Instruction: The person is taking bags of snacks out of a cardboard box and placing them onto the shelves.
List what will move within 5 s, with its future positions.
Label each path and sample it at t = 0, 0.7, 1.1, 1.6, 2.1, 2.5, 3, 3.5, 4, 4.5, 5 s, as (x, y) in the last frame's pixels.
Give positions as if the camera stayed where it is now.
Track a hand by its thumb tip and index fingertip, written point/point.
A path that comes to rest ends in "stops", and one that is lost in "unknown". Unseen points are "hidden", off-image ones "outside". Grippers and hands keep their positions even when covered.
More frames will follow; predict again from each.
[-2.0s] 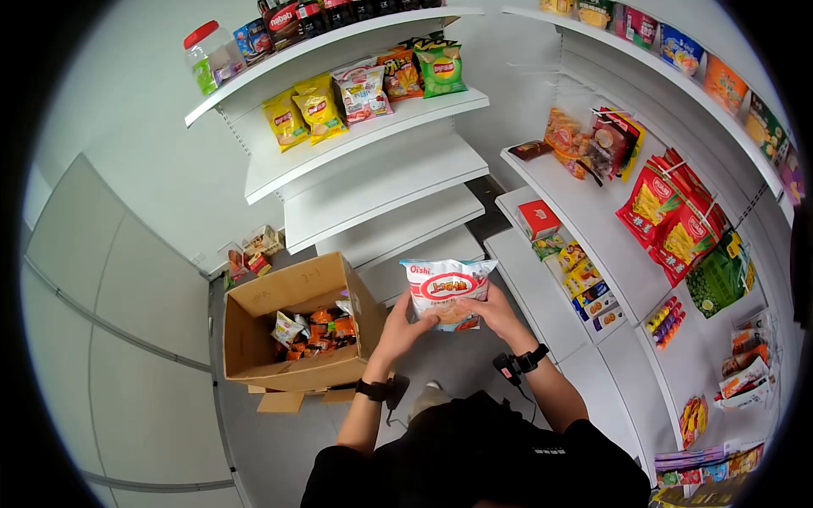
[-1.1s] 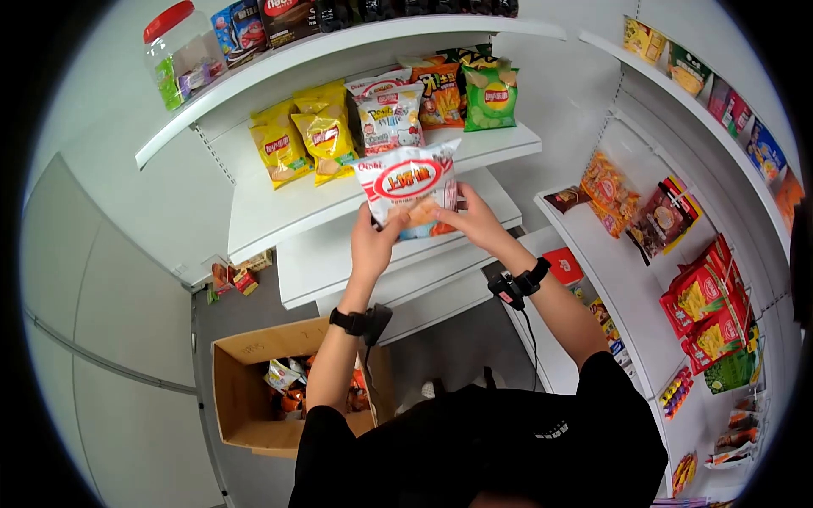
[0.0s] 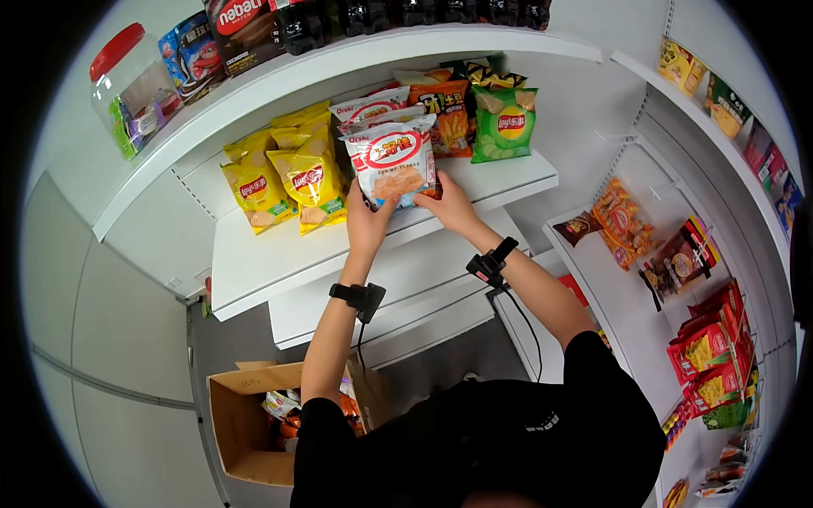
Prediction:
left hand: (396, 196)/(370, 175) (384, 213)/(365, 196) (387, 211)/(361, 190) (371, 254)/(338, 233) (350, 390)/(341, 382) (340, 441)/(335, 429) outside/(328, 501) outside (241, 505)/(244, 498) (230, 441)/(237, 438) (275, 403)/(274, 402)
right hand: (418, 196)/(429, 180) (428, 201)/(436, 183) (426, 201)/(435, 181) (449, 221)/(467, 192) (448, 335)/(439, 334) (452, 398)/(443, 397) (449, 481)/(443, 479) (337, 506)/(334, 504) (331, 486)/(329, 481) (333, 473)/(327, 472) (348, 470)/(343, 467)

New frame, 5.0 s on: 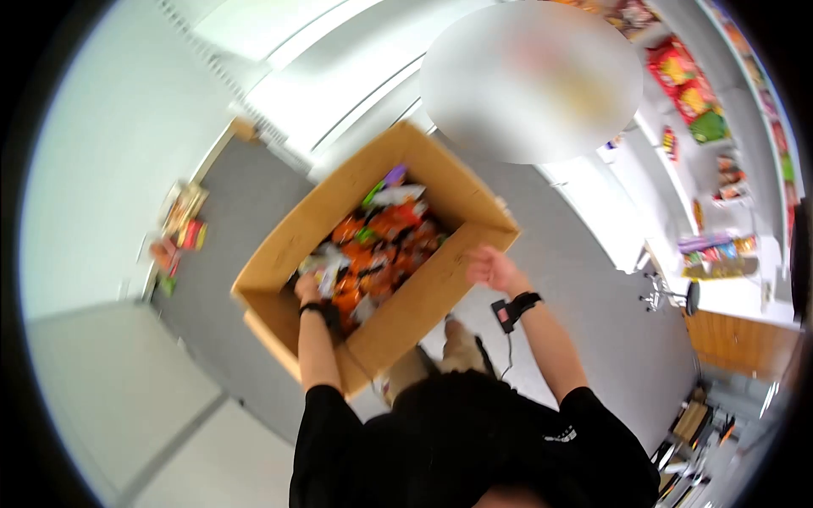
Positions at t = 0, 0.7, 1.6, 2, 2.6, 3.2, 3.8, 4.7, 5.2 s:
white and yellow Hello Kitty snack bag: (323, 268) (330, 282) (563, 306) (652, 275) (645, 221) (599, 115) (533, 22) outside outside
left hand: (316, 275)/(312, 277) (320, 264)/(320, 269) (539, 342)/(534, 314) (661, 299)/(651, 271) (650, 256)/(633, 221) (616, 145)/(591, 122) (564, 51)/(541, 49) outside outside
right hand: (482, 245)/(468, 254) (482, 252)/(468, 261) (578, 305)/(569, 263) (645, 291)/(638, 266) (656, 239)/(645, 219) (621, 133)/(603, 112) (596, 73)/(564, 50) outside outside/(431, 1)

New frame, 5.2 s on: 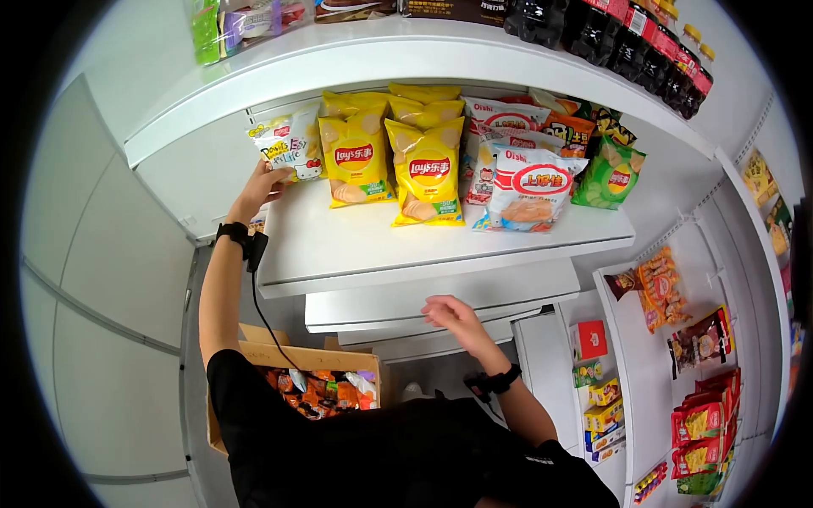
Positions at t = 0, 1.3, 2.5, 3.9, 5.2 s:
purple snack pack: (366, 376) (366, 376) (366, 376) (355, 404) (535, 501)
left hand: (291, 170)/(282, 166) (285, 427)/(286, 415) (345, 418)/(347, 419) (348, 400)/(345, 401) (511, 496)/(512, 489)
right hand: (436, 312)/(428, 303) (450, 444)/(440, 445) (386, 420)/(379, 425) (384, 415)/(386, 427) outside/(543, 501)

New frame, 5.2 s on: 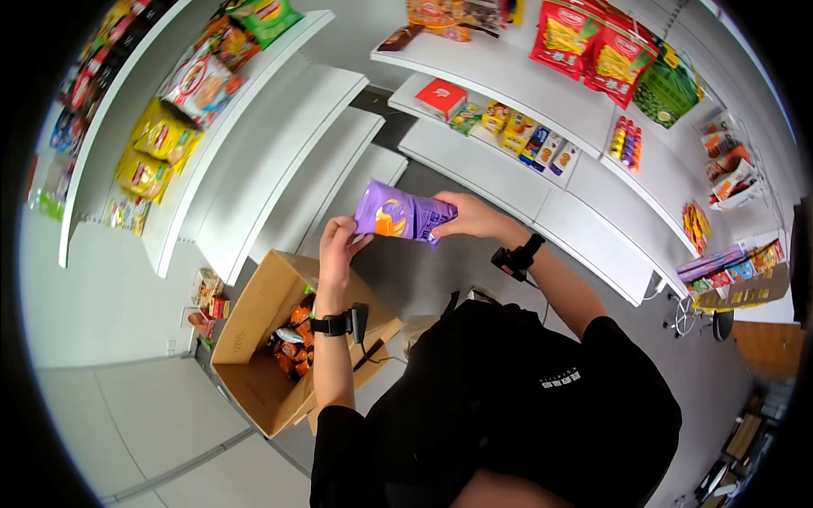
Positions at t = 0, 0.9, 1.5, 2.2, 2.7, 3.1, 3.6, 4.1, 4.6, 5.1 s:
purple snack pack: (404, 215) (389, 107) (417, 65) (421, 42) stops
left hand: (350, 224)/(352, 220) (372, 128)/(380, 127) (329, 93)/(334, 96) (318, 83)/(321, 86) (312, 100)/(315, 102) (310, 146)/(315, 148) (327, 203)/(333, 202) (365, 301)/(369, 297) (330, 406)/(335, 397) (293, 429)/(297, 422)
right hand: (437, 236)/(431, 212) (394, 106)/(392, 109) (420, 59)/(418, 65) (423, 34)/(423, 41) (431, 45)/(435, 54) (441, 82)/(439, 86) (458, 137)/(452, 142) (488, 205)/(483, 210) (379, 281)/(377, 286) (330, 319)/(333, 321)

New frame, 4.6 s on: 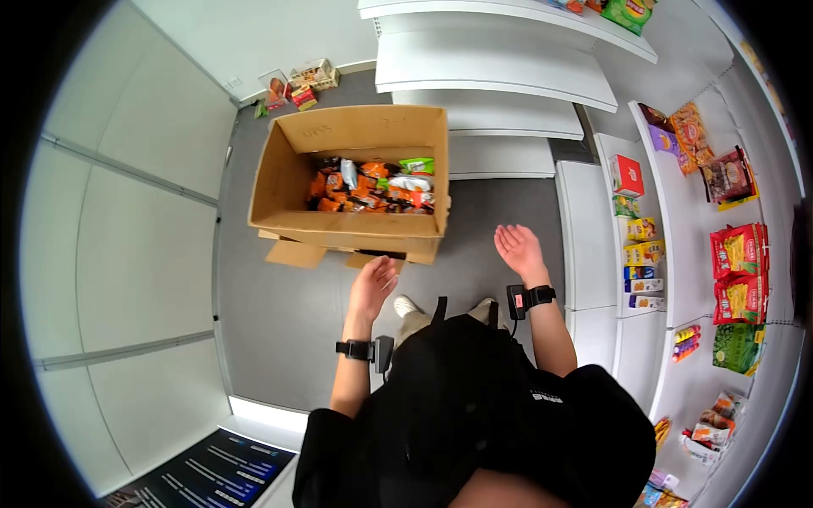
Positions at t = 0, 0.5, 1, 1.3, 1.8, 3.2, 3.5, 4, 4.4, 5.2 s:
white yogurt cake pack with blue lettering: (410, 183) (410, 183) (410, 183) (410, 183) (414, 182) (397, 188) (482, 215) (610, 308) (635, 255) (649, 178)
left hand: (374, 262)/(385, 259) (299, 241)/(308, 239) (367, 149)/(375, 154) (400, 161)/(402, 170) (398, 172)/(401, 175) (351, 179)/(360, 181) (425, 201)/(434, 208) (618, 337)/(642, 303) (651, 265)/(648, 256) (642, 168)/(638, 177)
right hand: (519, 226)/(509, 227) (451, 203)/(441, 207) (451, 146)/(445, 156) (440, 135)/(436, 151) (432, 130)/(432, 152) (458, 183)/(419, 185) (516, 239)/(503, 220) (626, 322)/(608, 319) (650, 286)/(633, 270) (663, 182)/(655, 176)

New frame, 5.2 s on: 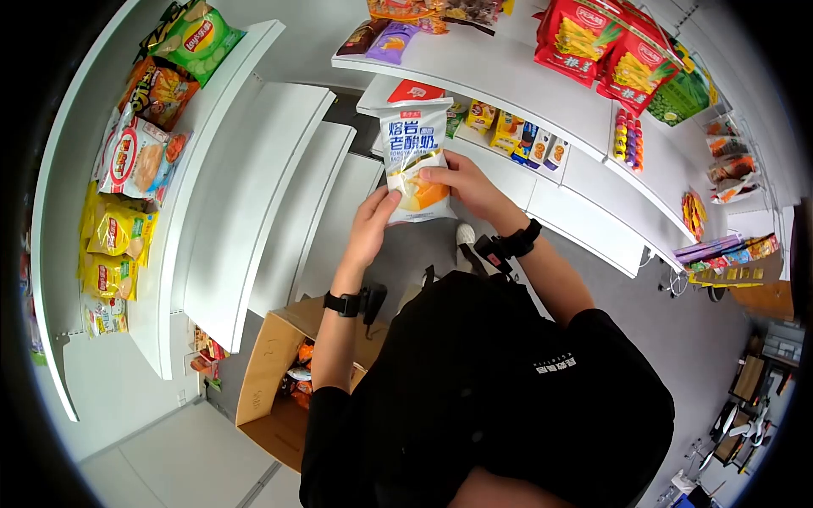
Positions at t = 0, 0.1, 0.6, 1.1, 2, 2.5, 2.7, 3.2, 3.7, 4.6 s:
white yogurt cake pack with blue lettering: (417, 161) (412, 144) (394, 91) (426, 56) (426, 50) stops
left hand: (395, 194)/(406, 192) (395, 179)/(405, 175) (387, 111)/(388, 114) (360, 107)/(359, 110) (349, 145)/(351, 148) (338, 253)/(338, 251) (354, 335)/(354, 328) (380, 444)/(380, 436) (364, 477)/(366, 469) (292, 396)/(300, 392)
right hand: (427, 172)/(417, 162) (422, 150)/(412, 146) (401, 97)/(394, 96) (423, 56)/(421, 58) (423, 44)/(430, 60) (409, 92)/(415, 103) (371, 163)/(377, 173) (323, 332)/(331, 340) (300, 349)/(309, 356) (298, 333)/(304, 338)

